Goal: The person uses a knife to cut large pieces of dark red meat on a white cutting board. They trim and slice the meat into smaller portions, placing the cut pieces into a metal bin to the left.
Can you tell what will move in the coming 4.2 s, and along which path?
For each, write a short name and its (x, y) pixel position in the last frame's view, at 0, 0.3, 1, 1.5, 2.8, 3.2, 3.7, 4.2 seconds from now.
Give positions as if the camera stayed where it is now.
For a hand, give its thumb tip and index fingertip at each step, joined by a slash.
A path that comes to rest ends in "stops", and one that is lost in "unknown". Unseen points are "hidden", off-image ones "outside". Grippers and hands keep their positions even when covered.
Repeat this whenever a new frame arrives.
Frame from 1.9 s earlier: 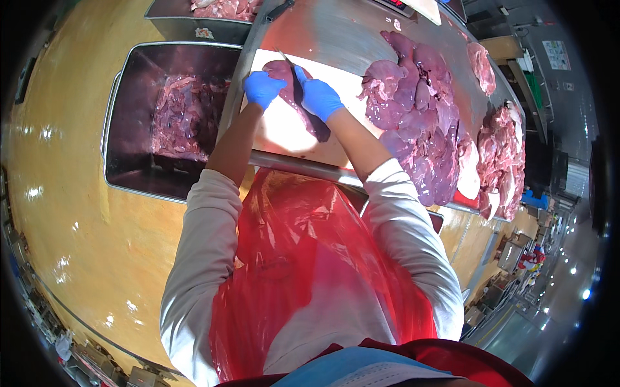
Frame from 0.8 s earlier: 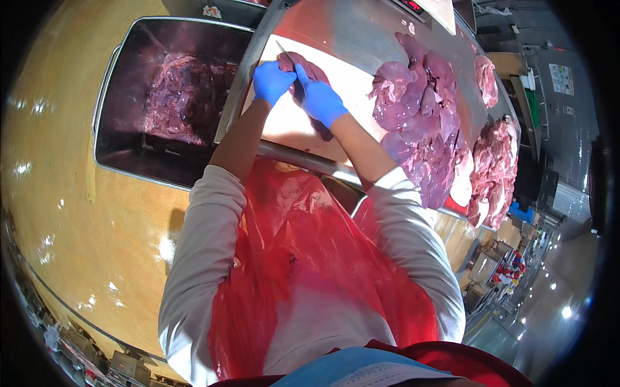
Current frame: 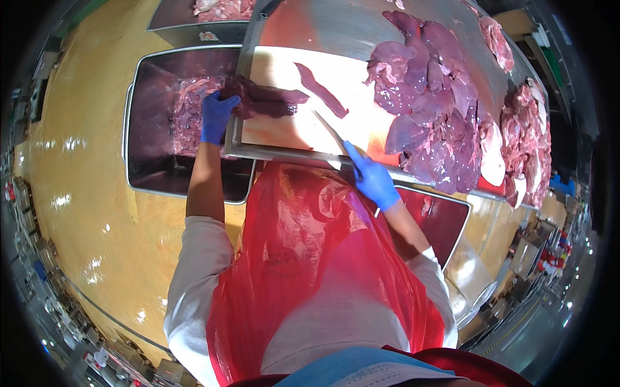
butcher knife: (336, 137) (301, 102) (387, 126) (408, 172) (438, 178) (429, 176) (401, 153) (329, 76)
long dark red liver piece: (254, 97) (232, 110) hidden hidden hidden hidden hidden hidden
thin liver strip: (321, 90) (321, 90) (321, 90) (299, 113) hidden hidden hidden hidden
two-lobed liver piece: (392, 75) (392, 75) (392, 75) (392, 75) (407, 75) (420, 103) (321, 102) (314, 96)
left hand: (237, 96)/(236, 93) (209, 108)/(207, 103) (287, 92)/(288, 92) (281, 105)/(287, 102) (378, 68)/(369, 55) (394, 80)/(398, 76) (297, 79)/(298, 68) (303, 86)/(289, 81)
right hand: (357, 168)/(347, 141) (319, 118)/(300, 95) (384, 158)/(397, 133) (392, 196)/(412, 182) (422, 196)/(439, 187) (415, 195)/(434, 186) (395, 181)/(407, 160) (342, 109)/(337, 80)

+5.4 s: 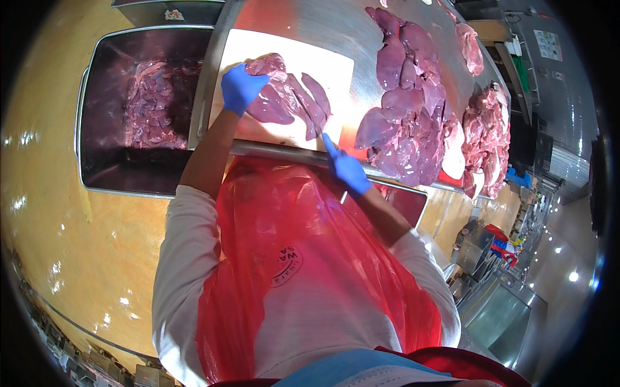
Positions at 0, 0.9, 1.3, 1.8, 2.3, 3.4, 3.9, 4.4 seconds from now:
butcher knife: (316, 125) (290, 99) (284, 98) (280, 94) (341, 161) (250, 80) (314, 164) (371, 137)
two-lobed liver piece: (281, 95) (278, 91) (276, 89) (275, 92) (301, 103) (299, 98) stops
left hand: (267, 75)/(253, 69) (265, 76)/(252, 74) (255, 91)/(244, 87) (231, 85)/(223, 87) (286, 118)/(273, 97) (261, 104)/(255, 104) (190, 88)/(188, 85) (328, 127)/(341, 105)
right hand: (334, 163)/(327, 134) (313, 138)/(306, 111) (315, 140)/(304, 109) (306, 125)/(289, 98) (365, 190)/(354, 169) (266, 120)/(264, 88) (339, 193)/(329, 170) (361, 152)/(364, 150)

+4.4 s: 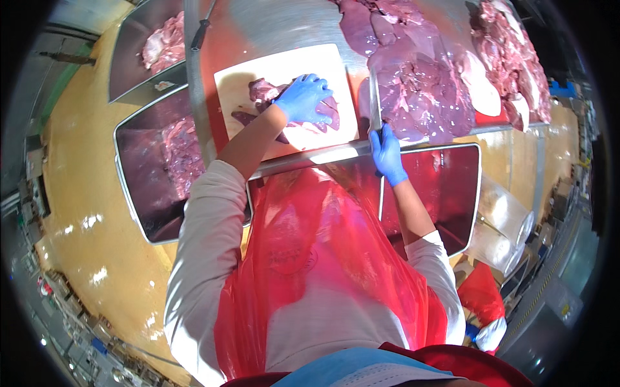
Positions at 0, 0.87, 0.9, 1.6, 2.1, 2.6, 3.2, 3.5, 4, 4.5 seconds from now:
butcher knife: (376, 111) (353, 81) (358, 80) (388, 98) (384, 88) (374, 83) (364, 79) (368, 86) (385, 114) (405, 140)
left hand: (327, 120)/(330, 94) (220, 132)/(224, 120) (248, 129)/(253, 117) (174, 141)/(176, 136) (250, 160)/(254, 153) (267, 146)/(272, 138) (212, 118)/(211, 114) (184, 124)/(182, 123) (180, 94)/(178, 95) (218, 39)/(214, 42)
right hand: (372, 131)/(376, 127) (355, 102)/(356, 103) (357, 102)/(358, 103) (381, 118)/(380, 119) (378, 112)/(377, 112) (371, 107)/(370, 108) (361, 107)/(360, 103) (362, 114)/(362, 112) (375, 138)/(381, 128) (391, 167)/(404, 151)

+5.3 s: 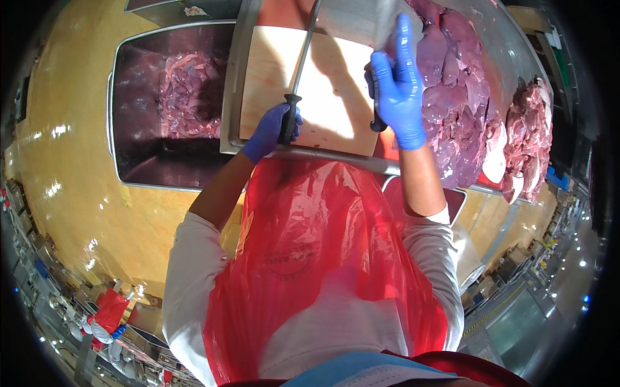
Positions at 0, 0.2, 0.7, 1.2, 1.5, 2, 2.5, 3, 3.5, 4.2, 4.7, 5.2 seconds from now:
butcher knife: (389, 44) (338, 70) (347, 40) (318, 19) (319, 105) (314, 82) (295, 63) outside (416, 206) (409, 223) (445, 189) (432, 177)
black-handled honing steel: (302, 63) (299, 66) (296, 68) (296, 72) (296, 72) (298, 71) (298, 74) (298, 40) outside stops
small dark red liver lobe: (422, 6) (422, 6) (422, 6) (422, 6) (422, 6) (422, 6) (422, 6) (422, 6) (422, 6) (405, 18) (378, 42) (316, 94)
flat dark red liver piece: (432, 56) (432, 56) (432, 56) (432, 56) (432, 56) (432, 56) (432, 56) (432, 56) (432, 56) (418, 56) (419, 81) (384, 95)
left hand: (288, 104)/(296, 114) (285, 105)/(296, 115) (291, 108)/(296, 118) (291, 111)/(294, 122) (294, 113)/(297, 123) (295, 111)/(298, 121) (293, 114)/(296, 123) (286, 85)/(285, 93) outside (392, 26)/(395, 20) (394, 52)/(381, 48) (323, 87)/(325, 80)
right hand: (374, 60)/(400, 22) (348, 102)/(349, 72) (348, 89)/(349, 53) (325, 44)/(322, 31) (341, 112)/(326, 91) (344, 102)/(319, 76) (330, 94)/(308, 64) (272, 10)/outside (398, 226)/(415, 213) (396, 237)/(411, 228) (428, 208)/(443, 200) (414, 197)/(429, 185)

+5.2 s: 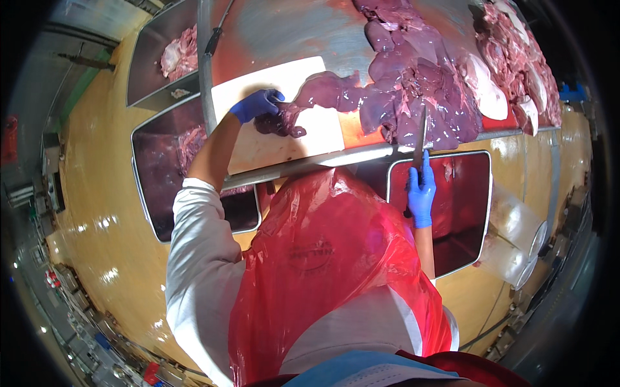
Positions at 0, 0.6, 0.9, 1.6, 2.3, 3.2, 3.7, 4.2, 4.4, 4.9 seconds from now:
butcher knife: (420, 143) (292, 102) (340, 136) (271, 98) (276, 112) (368, 121) (416, 139) (416, 136) (404, 132) (318, 111)
small dark red liver lobe: (277, 119) (291, 119) (271, 115) (269, 110) (267, 116) (283, 119) hidden hidden hidden hidden
flat dark red liver piece: (330, 92) (329, 94) (329, 94) (329, 94) (329, 94) (329, 94) (335, 94) (324, 97) (291, 105) (274, 106)
left hand: (281, 111)/(284, 105) (288, 122)/(284, 113) (269, 111)/(267, 104) (264, 107)/(259, 106) (259, 114)/(254, 112) (285, 125)/(292, 113) (311, 113)/(317, 90) (316, 100)/(315, 105) (265, 96)/(267, 103) (259, 104)/(247, 105)
right hand: (412, 171)/(421, 152) (319, 132)/(306, 109) (367, 160)/(350, 135) (290, 129)/(281, 98) (306, 144)/(290, 114) (381, 156)/(380, 127) (410, 168)/(421, 148) (410, 165)/(421, 145) (400, 161)/(410, 140) (348, 134)/(330, 111)

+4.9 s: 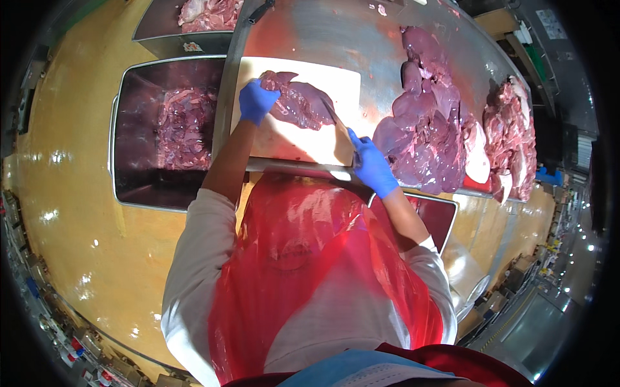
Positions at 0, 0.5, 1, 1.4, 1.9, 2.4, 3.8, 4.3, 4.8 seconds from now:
butcher knife: (339, 123) (302, 92) (335, 132) (275, 87) (374, 170) (387, 159) (411, 204) (404, 226) (409, 199)
flat dark red liver piece: (295, 101) (291, 102) (293, 105) (285, 101) (298, 105) (257, 80) hidden hidden hidden
large multi-lobed liver: (409, 143) (409, 143) (409, 143) (409, 143) (409, 143) (409, 143) (409, 143) (408, 138) (400, 122)
left hand: (279, 92)/(265, 88) (280, 91)/(269, 91) (279, 98)/(265, 100) (279, 95)/(271, 96) (209, 99)/(206, 98) (268, 89)/(268, 86) (341, 109)/(344, 97) (380, 111)/(385, 114) (353, 79)/(357, 80)
right hand: (358, 155)/(350, 128) (320, 120)/(310, 93) (361, 169)/(350, 141) (296, 115)/(285, 91) (387, 199)/(383, 175) (387, 188)/(394, 165) (394, 221)/(413, 215) (389, 237)/(405, 232) (395, 216)/(411, 207)

